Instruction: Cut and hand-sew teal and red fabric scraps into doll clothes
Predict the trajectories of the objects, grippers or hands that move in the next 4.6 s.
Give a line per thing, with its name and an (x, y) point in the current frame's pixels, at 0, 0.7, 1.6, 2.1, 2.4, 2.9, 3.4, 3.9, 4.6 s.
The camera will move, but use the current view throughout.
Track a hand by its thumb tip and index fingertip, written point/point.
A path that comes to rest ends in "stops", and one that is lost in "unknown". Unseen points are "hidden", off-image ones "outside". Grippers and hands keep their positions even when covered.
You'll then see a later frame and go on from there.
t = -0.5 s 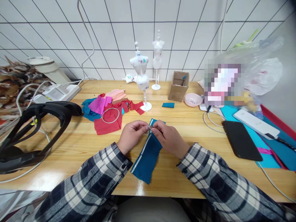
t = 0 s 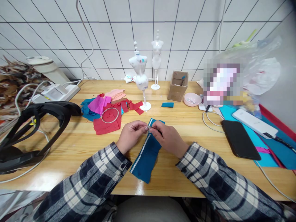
long teal fabric strip: (148, 154) (147, 147) (145, 148) (151, 143) (153, 148) (155, 133) (145, 120) (156, 114) (155, 120)
white tape backing strip: (139, 157) (137, 152) (132, 155) (138, 147) (135, 150) (141, 146) (138, 126) (143, 121) (149, 128)
left hand: (151, 128)/(149, 128) (152, 128)/(150, 129) (153, 136)/(147, 133) (152, 133)/(154, 134) (148, 143)/(158, 133) (152, 135)/(153, 135) (136, 116)/(140, 111) (136, 119)/(136, 121) (144, 130)/(148, 129)
right hand: (151, 130)/(153, 132) (155, 123)/(155, 126) (160, 122)/(160, 120) (166, 127)/(160, 115) (170, 126)/(163, 114) (175, 110)/(183, 97) (162, 127)/(160, 126) (184, 114)/(179, 111) (158, 127)/(151, 124)

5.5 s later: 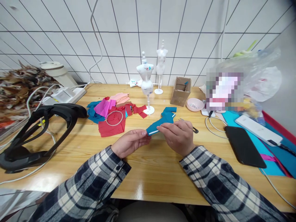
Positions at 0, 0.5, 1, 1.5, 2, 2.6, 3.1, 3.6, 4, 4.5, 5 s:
white tape backing strip: (154, 132) (152, 130) (151, 135) (152, 136) (152, 134) (150, 134) stops
left hand: (147, 134)/(148, 134) (149, 133)/(147, 134) (152, 136)/(150, 138) (153, 137)/(150, 139) (154, 136)/(152, 137) (153, 134)/(150, 136) (154, 135)/(150, 137) (153, 135)/(149, 137) (153, 135)/(149, 138) (153, 138)/(149, 141) (152, 138)/(148, 140)
right hand: (165, 130)/(157, 129) (159, 135)/(154, 131) (154, 136)/(152, 136) (154, 137)/(154, 139) (154, 135)/(154, 137) (153, 136)/(150, 135) (154, 135)/(152, 133) (153, 136)/(150, 136) (154, 136)/(151, 136) (155, 138)/(155, 141) (153, 138)/(152, 138)

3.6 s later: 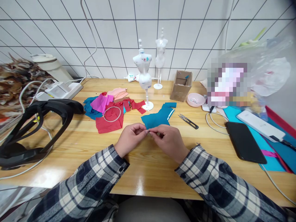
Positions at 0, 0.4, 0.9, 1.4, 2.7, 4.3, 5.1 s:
long teal fabric strip: (159, 118) (158, 118) (158, 118) (158, 117) (140, 110) (125, 112) (131, 125)
white tape backing strip: (148, 131) (149, 132) (150, 134) (149, 132) (153, 119) (186, 77) hidden
left hand: (151, 131)/(147, 133) (151, 131)/(148, 135) (151, 135)/(147, 137) (151, 134)/(146, 136) (115, 115)/(120, 111) (103, 114)/(113, 102) (109, 118)/(125, 108)
right hand: (152, 133)/(148, 132) (152, 132)/(149, 132) (153, 134)/(154, 137) (152, 134)/(150, 134) (164, 120)/(164, 123) (191, 75)/(189, 77) (145, 130)/(141, 128)

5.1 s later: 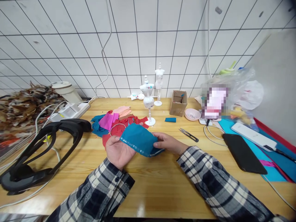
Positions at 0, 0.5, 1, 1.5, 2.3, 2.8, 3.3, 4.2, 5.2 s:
long teal fabric strip: (140, 140) (163, 148) (170, 147) (170, 150) (168, 146) (171, 143) (174, 142) stops
black thread snips: (189, 135) (189, 135) (187, 132) (189, 132) (172, 132) (156, 140) (159, 144) (162, 143) (162, 143)
long red fabric strip: (140, 121) (140, 121) (140, 121) (140, 121) (140, 121) (140, 121) (140, 121) (140, 121) (150, 136)
short red fabric scrap: hidden hidden hidden hidden hidden hidden hidden (132, 121) (82, 122)
left hand: (121, 135)/(134, 125) (145, 144)/(142, 144) (152, 151)/(148, 149) (143, 145)/(145, 145) (148, 146)/(147, 140) (146, 146)/(145, 140) (145, 147)/(143, 137) (130, 132)/(131, 126) (80, 126)/(88, 125)
right hand: (153, 145)/(148, 143) (168, 147)/(168, 144) (182, 127)/(183, 130) (189, 134)/(191, 134) (174, 136)/(170, 130) (159, 143)/(155, 138) (160, 147)/(157, 142) (181, 134)/(184, 138) (160, 150)/(156, 135)

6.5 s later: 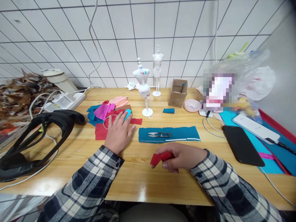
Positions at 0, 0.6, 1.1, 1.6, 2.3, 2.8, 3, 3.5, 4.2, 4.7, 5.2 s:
long red fabric strip: (162, 157) (160, 142) (159, 155) (157, 148) (153, 144) (146, 149) (148, 148) (150, 146) (149, 146) (148, 145) (168, 168)
left hand: (136, 128)/(134, 116) (147, 141)/(146, 142) (151, 159)/(150, 159) (147, 147)/(145, 148) (140, 135)/(142, 135) (137, 131)/(140, 133) (140, 145)/(139, 143) (140, 142)/(138, 144) (139, 142)/(137, 144) (139, 142)/(136, 144) (148, 169)/(150, 144)
right hand: (163, 168)/(152, 168) (163, 147)/(155, 130) (163, 153)/(149, 136) (156, 149)/(153, 145) (149, 139)/(151, 142) (139, 145)/(140, 148) (143, 144)/(144, 147) (150, 141)/(155, 147) (150, 140)/(154, 145) stops

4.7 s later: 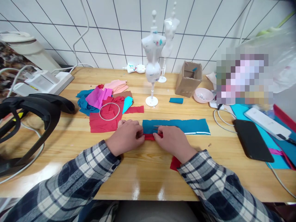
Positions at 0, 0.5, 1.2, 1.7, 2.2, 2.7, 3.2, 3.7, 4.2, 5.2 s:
black thread snips: (160, 127) (160, 127) (160, 127) (160, 127) (160, 127) (160, 127) (160, 127) (160, 127) (165, 130) (172, 134)
long red fabric strip: (151, 138) (174, 162) (164, 144) (166, 144) (166, 143) (164, 142) (168, 144) (174, 146) (160, 143) (165, 141)
left hand: (143, 135)/(139, 137) (155, 165)/(156, 138) (147, 165)/(154, 141) (148, 169)/(155, 140) (150, 174)/(156, 142) (150, 175)/(156, 142) (161, 174)/(164, 141) (165, 177)/(172, 146) (182, 165)/(184, 145) (170, 142)/(171, 129)
right hand: (155, 133)/(159, 137) (156, 133)/(159, 137) (166, 151)/(160, 142) (173, 144)/(170, 147) (177, 144)/(175, 140) (177, 144)/(168, 145) (176, 143)/(167, 144) (182, 151)/(179, 146) (166, 142)/(156, 135) (176, 133)/(175, 127)

